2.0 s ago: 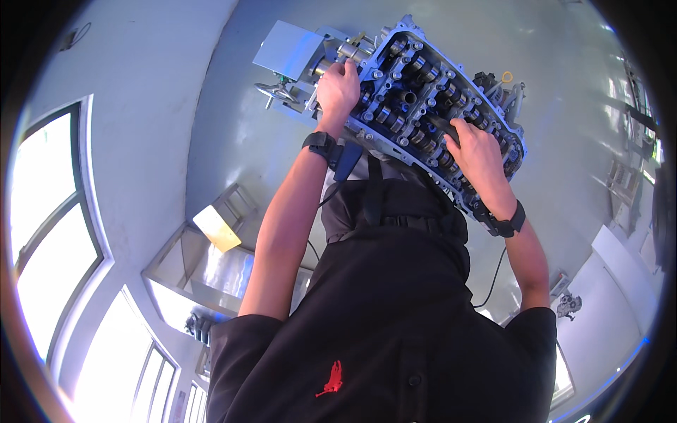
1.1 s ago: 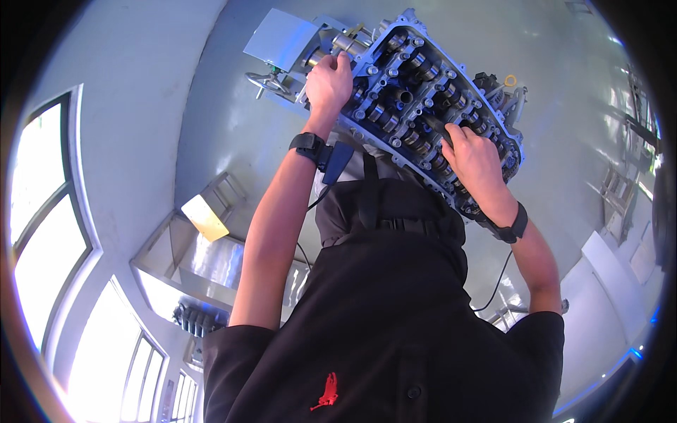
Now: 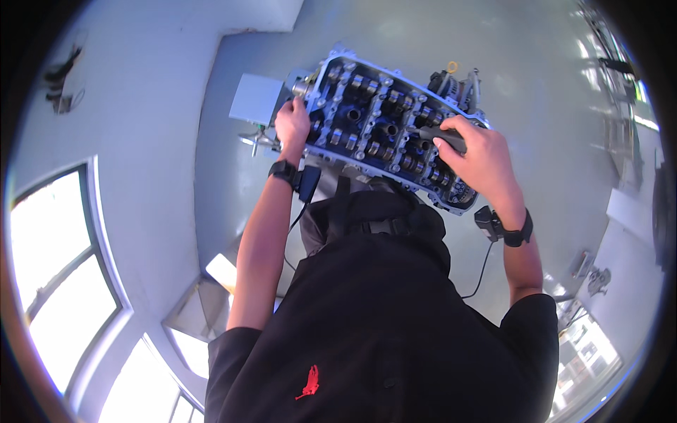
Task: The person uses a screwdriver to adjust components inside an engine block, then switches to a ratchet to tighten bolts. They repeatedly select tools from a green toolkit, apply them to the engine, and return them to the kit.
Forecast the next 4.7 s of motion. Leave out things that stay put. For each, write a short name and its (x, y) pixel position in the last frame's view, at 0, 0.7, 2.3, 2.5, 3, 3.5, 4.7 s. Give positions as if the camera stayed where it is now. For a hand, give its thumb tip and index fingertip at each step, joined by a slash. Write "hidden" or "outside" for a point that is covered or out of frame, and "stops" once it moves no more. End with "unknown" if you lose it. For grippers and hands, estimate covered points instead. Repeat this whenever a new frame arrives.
black-handled screwdriver: (442, 135) (429, 126) (521, 175) (508, 186) (455, 224) (428, 318) (320, 404)
left hand: (298, 97)/(300, 107) (314, 88)/(313, 98) (322, 87)/(319, 94) (328, 73)/(326, 86) (319, 79)/(323, 88) (342, 136)/(343, 139) (353, 420)/(353, 418)
right hand: (440, 141)/(448, 131) (430, 136)/(438, 124) (528, 174)/(526, 163) (520, 177)/(512, 168) (447, 227)/(458, 215) (423, 320)/(426, 314) (322, 406)/(319, 403)

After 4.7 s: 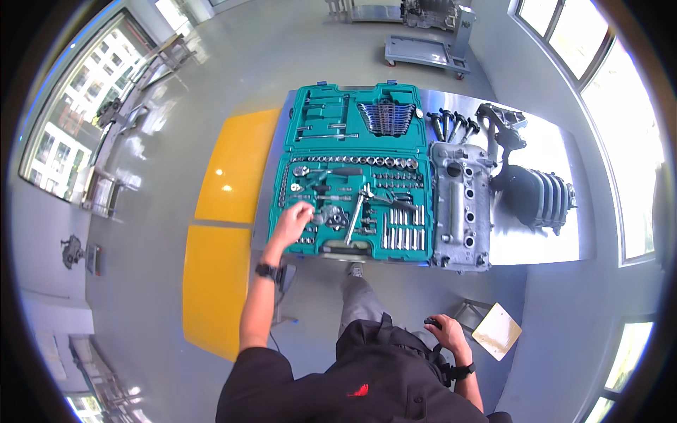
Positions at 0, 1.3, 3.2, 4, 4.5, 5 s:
black-handled screwdriver: (432, 323) (366, 170) hidden hidden hidden hidden
green-handled screwdriver: (315, 105) (315, 105) outside outside hidden hidden
left hand: (312, 208)/(313, 209) (328, 97)/(318, 86) outside outside unknown
right hand: (427, 326)/(432, 317) (368, 177)/(365, 170) outside outside unknown

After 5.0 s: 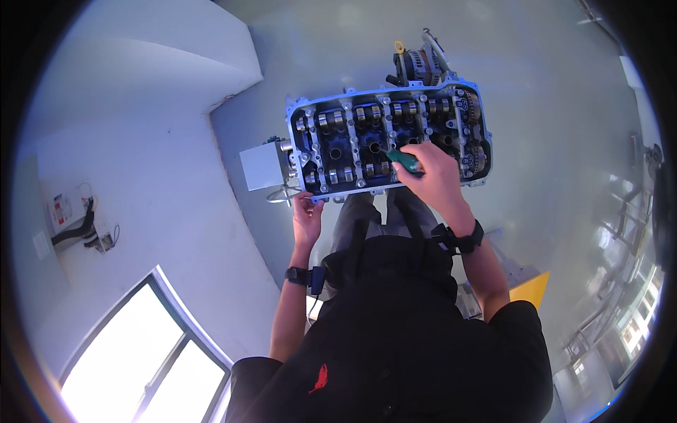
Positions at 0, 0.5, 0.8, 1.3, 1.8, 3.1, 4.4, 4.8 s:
green-handled screwdriver: (401, 159) (384, 155) (375, 162) (384, 153) (391, 139) (380, 161) (374, 152) (386, 153)
left hand: (321, 203)/(310, 195) (319, 205)/(308, 197) (320, 210)/(309, 202) (325, 208)/(314, 201) (327, 205)/(316, 198) (326, 210)/(315, 202) (330, 185)/(318, 185) (328, 197)/(314, 198)
right hand: (400, 166)/(408, 157) (385, 166)/(388, 153) (378, 172)/(383, 161) (383, 164)/(391, 153) (389, 155)/(392, 146) (384, 176)/(390, 162) (382, 149)/(395, 141) (383, 156)/(393, 150)

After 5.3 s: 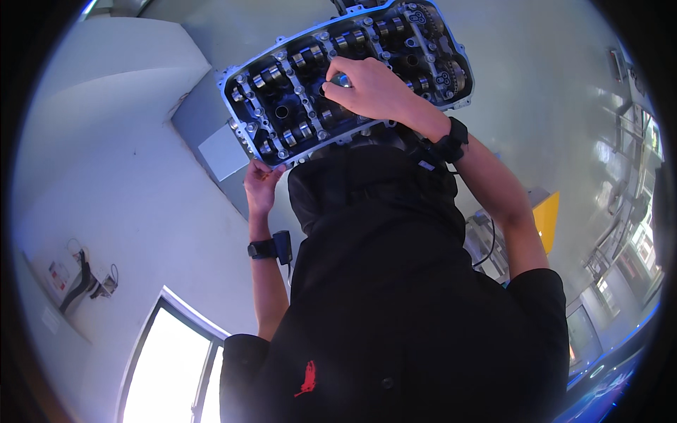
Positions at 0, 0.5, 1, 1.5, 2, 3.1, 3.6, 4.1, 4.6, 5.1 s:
green-handled screwdriver: (340, 80) (335, 94) (332, 95) (325, 89) (361, 72) (345, 66) (319, 81) (318, 79) (331, 105) (321, 90)
right hand: (330, 88)/(336, 81) (334, 106)/(342, 87) (335, 105)/(334, 88) (311, 100)/(324, 87) (344, 74)/(353, 67) (324, 71)/(343, 61) (304, 91)/(317, 73) (305, 89)/(316, 71) (330, 114)/(333, 94) (334, 102)/(326, 83)

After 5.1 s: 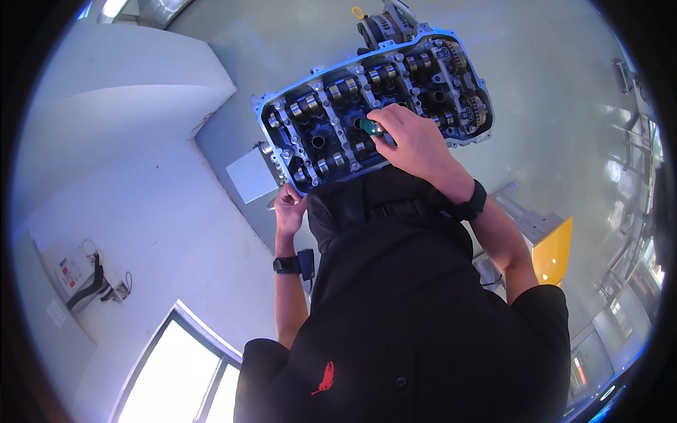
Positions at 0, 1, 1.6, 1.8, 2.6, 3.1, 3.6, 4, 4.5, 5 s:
green-handled screwdriver: (370, 127) (373, 133) (374, 131) (373, 128) (371, 128) (374, 126) (374, 127) (372, 124) (403, 106) (510, 129)
left hand: (311, 195)/(298, 202) (311, 194)/(298, 201) (312, 193)/(298, 200) (311, 193)/(298, 200) (310, 194)/(297, 201) (309, 193)/(297, 200) (310, 193)/(297, 200) (308, 193)/(296, 200) (309, 194)/(296, 202) (296, 177)/(292, 179)
right hand: (381, 139)/(376, 122) (382, 144)/(378, 128) (383, 141)/(374, 124) (384, 139)/(375, 121) (382, 140)/(376, 119) (383, 138)/(376, 118) (383, 138)/(376, 119) (377, 136)/(376, 116) (405, 114)/(417, 88) (525, 108)/(520, 107)

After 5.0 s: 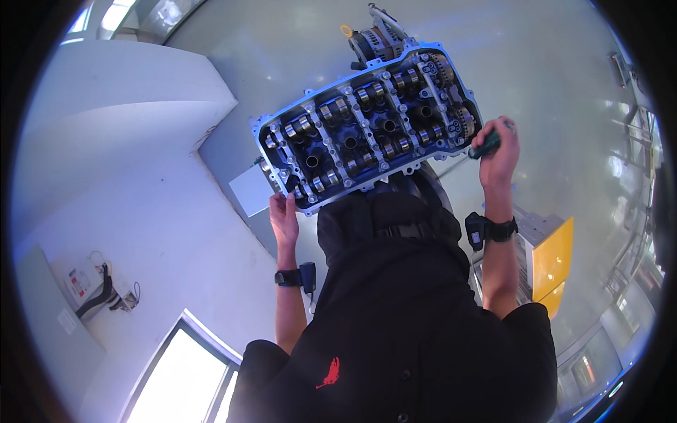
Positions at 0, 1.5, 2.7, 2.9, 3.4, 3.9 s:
green-handled screwdriver: (486, 146) (447, 187) (466, 218) (472, 225) (488, 265) hidden
left hand: (290, 195)/(287, 197) (300, 185)/(296, 185) (351, 179)/(346, 180) (358, 186)/(350, 187) (391, 202)/(375, 199) (363, 237)/(354, 236)
right hand: (500, 125)/(496, 123) (437, 194)/(446, 183) (460, 226)/(462, 220) (466, 233)/(468, 226) (482, 266)/(485, 266) (466, 275)/(464, 276)

